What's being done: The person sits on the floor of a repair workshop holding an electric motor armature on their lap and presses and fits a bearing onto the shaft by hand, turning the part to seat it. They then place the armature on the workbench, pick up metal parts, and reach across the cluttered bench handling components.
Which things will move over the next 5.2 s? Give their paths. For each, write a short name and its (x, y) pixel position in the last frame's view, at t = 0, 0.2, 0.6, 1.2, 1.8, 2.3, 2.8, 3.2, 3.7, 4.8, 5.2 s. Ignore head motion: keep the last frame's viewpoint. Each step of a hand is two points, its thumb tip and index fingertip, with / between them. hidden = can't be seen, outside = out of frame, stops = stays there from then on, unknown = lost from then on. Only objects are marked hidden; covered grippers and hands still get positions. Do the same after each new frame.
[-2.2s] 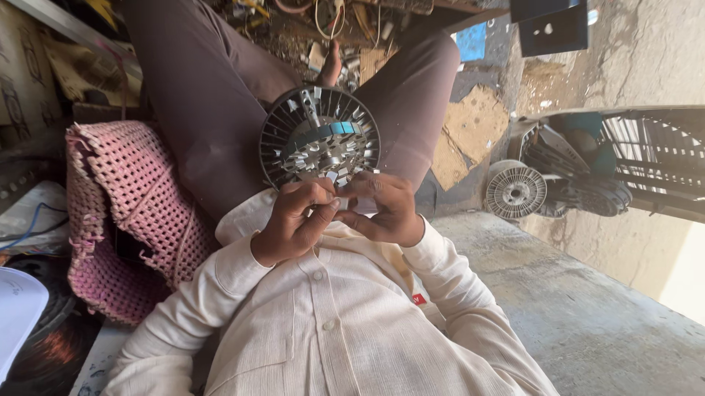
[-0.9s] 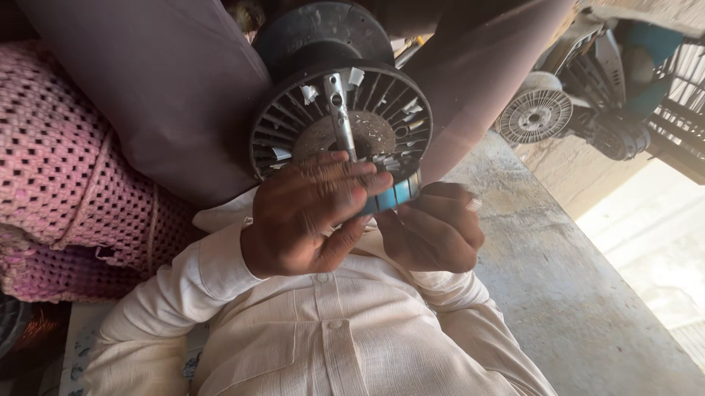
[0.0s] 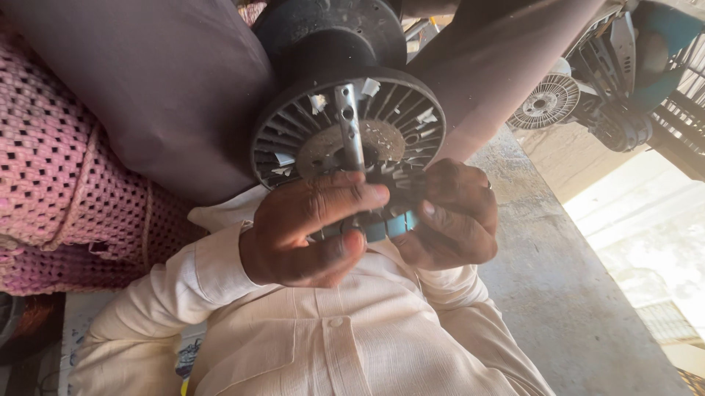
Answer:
motor armature with steel shaft: (369, 209) (386, 215) (363, 171) (367, 166) stops
small white insulation paper piece: hidden hidden hidden (378, 205) (376, 222) (381, 234) (370, 221) (357, 214) (373, 217) (357, 226) (358, 169)
left hand: (369, 242)/(368, 235) (374, 241)/(377, 205) (311, 195)/(308, 165) (366, 221)/(371, 208) (366, 233)/(375, 217) (366, 246)/(369, 238) (365, 233)/(358, 234) (356, 224)/(346, 230) (359, 232)/(349, 237) (344, 224)/(338, 234) (348, 220)/(368, 172)
right hand: (387, 213)/(430, 199) (421, 197)/(447, 190) (350, 172)/(364, 162) (374, 209)/(380, 198) (385, 228)/(388, 215) (381, 243)/(387, 231) (373, 215)/(384, 211) (368, 206)/(374, 209) (373, 219)/(374, 213) (354, 218)/(372, 217) (355, 171)/(376, 179)

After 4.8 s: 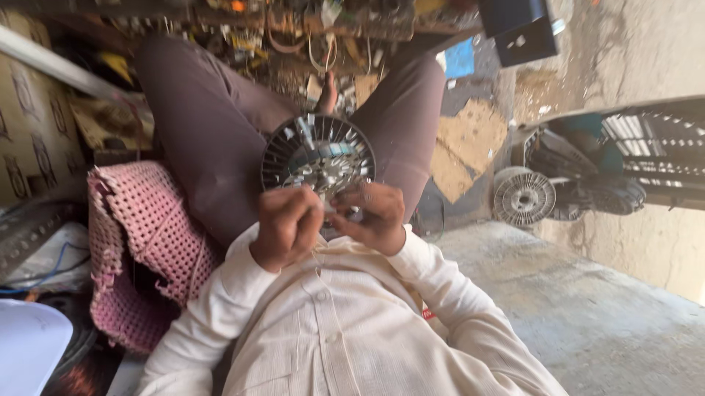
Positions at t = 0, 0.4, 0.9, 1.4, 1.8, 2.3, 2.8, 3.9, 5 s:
motor armature with steel shaft: (328, 165) (323, 168) (326, 175) (339, 186) (343, 188) (348, 189) (343, 188) (336, 189) (319, 169)
small white insulation paper piece: (329, 209) (322, 176) (329, 185) hidden hidden hidden hidden hidden hidden
left hand: (317, 202)/(314, 208) (306, 170)/(311, 144) (329, 186)/(311, 151) (334, 194)/(304, 155) (341, 204)/(319, 171) (343, 205)/(322, 163) (338, 201)/(315, 156) (338, 194)/(316, 147) (287, 158)/(294, 130)
right hand: (331, 214)/(338, 201) (323, 182)/(334, 177) (335, 195)/(335, 178) (350, 192)/(362, 170) (351, 197)/(365, 177) (348, 199)/(361, 175) (350, 205)/(360, 175) (351, 197)/(355, 163) (355, 179)/(354, 151)

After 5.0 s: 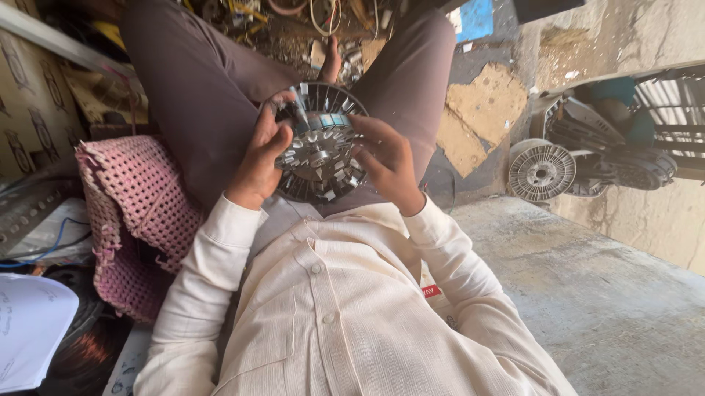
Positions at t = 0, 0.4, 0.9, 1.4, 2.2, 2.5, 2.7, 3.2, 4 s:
motor armature with steel shaft: (317, 141) (319, 116) outside (181, 58) (170, 104) (170, 108) (177, 89) (181, 113) (182, 118)
left hand: (280, 130)/(290, 99) (335, 151)/(284, 63) outside (239, 87)/(150, 32) (223, 127)/(130, 87) (223, 130)/(134, 90) (227, 117)/(136, 69) (230, 134)/(147, 95) (224, 141)/(143, 96)
right hand: (355, 151)/(354, 121) (375, 131)/(375, 87) (433, 36)/(443, 8) outside outside outside outside outside (455, 14)/(449, 5)

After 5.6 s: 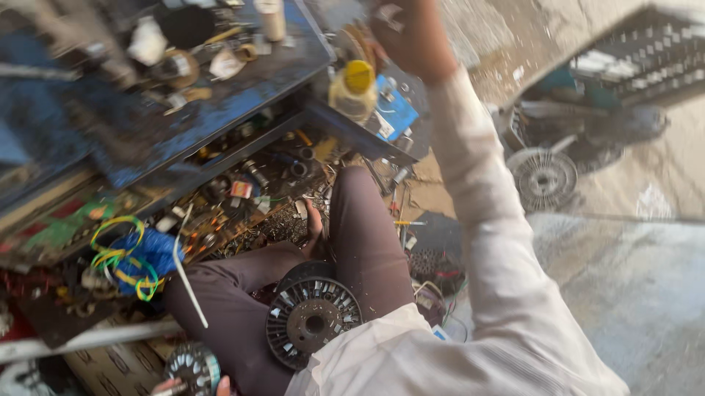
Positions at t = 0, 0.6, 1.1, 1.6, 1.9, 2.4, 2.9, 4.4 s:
motor armature with steel shaft: (193, 369) (215, 362) (209, 364) (203, 384) (190, 389) (173, 387) outside (217, 340)
beige thread spool: (270, 19) outside hidden hidden hidden hidden hidden hidden
coiled translucent insulation strip: hidden hidden hidden hidden hidden (57, 196) outside hidden
left hand: (216, 369)/(154, 380) (246, 355)/(177, 371) (246, 356)/(176, 375) (240, 374)/outside (228, 379)/outside (213, 374)/(143, 395) outside (265, 345)/(196, 345)
right hand: (368, 22)/(374, 18) outside (339, 14)/(348, 6) outside outside (118, 208)/(81, 174) outside (222, 336)/(203, 307)

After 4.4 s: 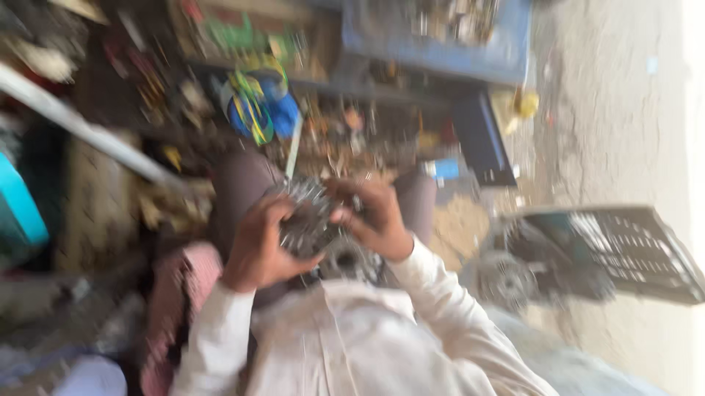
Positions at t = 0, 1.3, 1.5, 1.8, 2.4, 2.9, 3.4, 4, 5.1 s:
motor armature with steel shaft: (306, 217) (341, 263) (340, 259) (329, 253) (354, 241) (353, 191) (385, 133) (388, 122) (388, 122)
black plastic spool: (347, 262) (347, 262) (347, 262) (347, 262) (347, 262) (347, 262) (347, 262) (342, 252) (489, 283)
left hand: (319, 250)/(288, 209) (332, 266)/(334, 249) (328, 254)/(333, 237) (295, 256)/(335, 223) (380, 268)/(381, 189) (324, 207)/(333, 181) (292, 235)/(284, 216) (306, 222)/(313, 217) (326, 255)/(324, 249)
right hand: (326, 214)/(327, 182) (366, 283)/(373, 262) (342, 285)/(343, 265) (366, 264)/(373, 247) (368, 252)/(363, 234) (383, 180)/(386, 177) (394, 109)/(399, 108) (363, 205)/(358, 210) (518, 276)/(515, 273)

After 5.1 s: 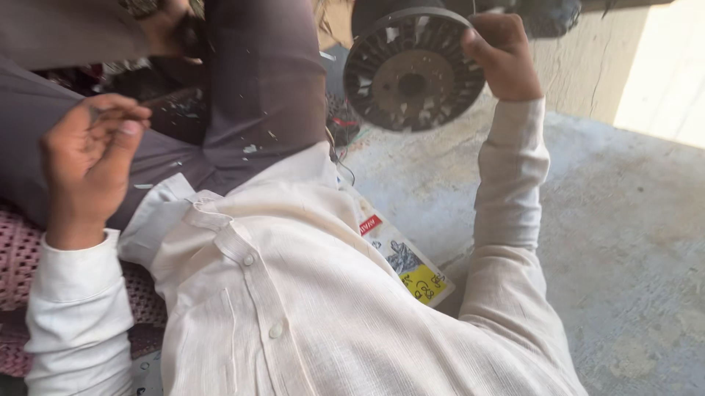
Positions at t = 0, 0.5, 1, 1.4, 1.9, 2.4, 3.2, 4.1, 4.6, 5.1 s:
black plastic spool: (412, 68) (377, 118) (379, 100) (355, 107) (363, 111) (365, 130) (371, 146) (359, 151) (381, 127) (384, 124)
right hand: (453, 41)/(451, 36) (391, 129)/(386, 128) (395, 122)/(391, 122) (388, 114)/(378, 112) (391, 121)/(389, 122) (390, 131)/(389, 132) (392, 141)/(390, 140) (390, 122)/(385, 122) (399, 149)/(387, 142) (398, 145)/(391, 138)

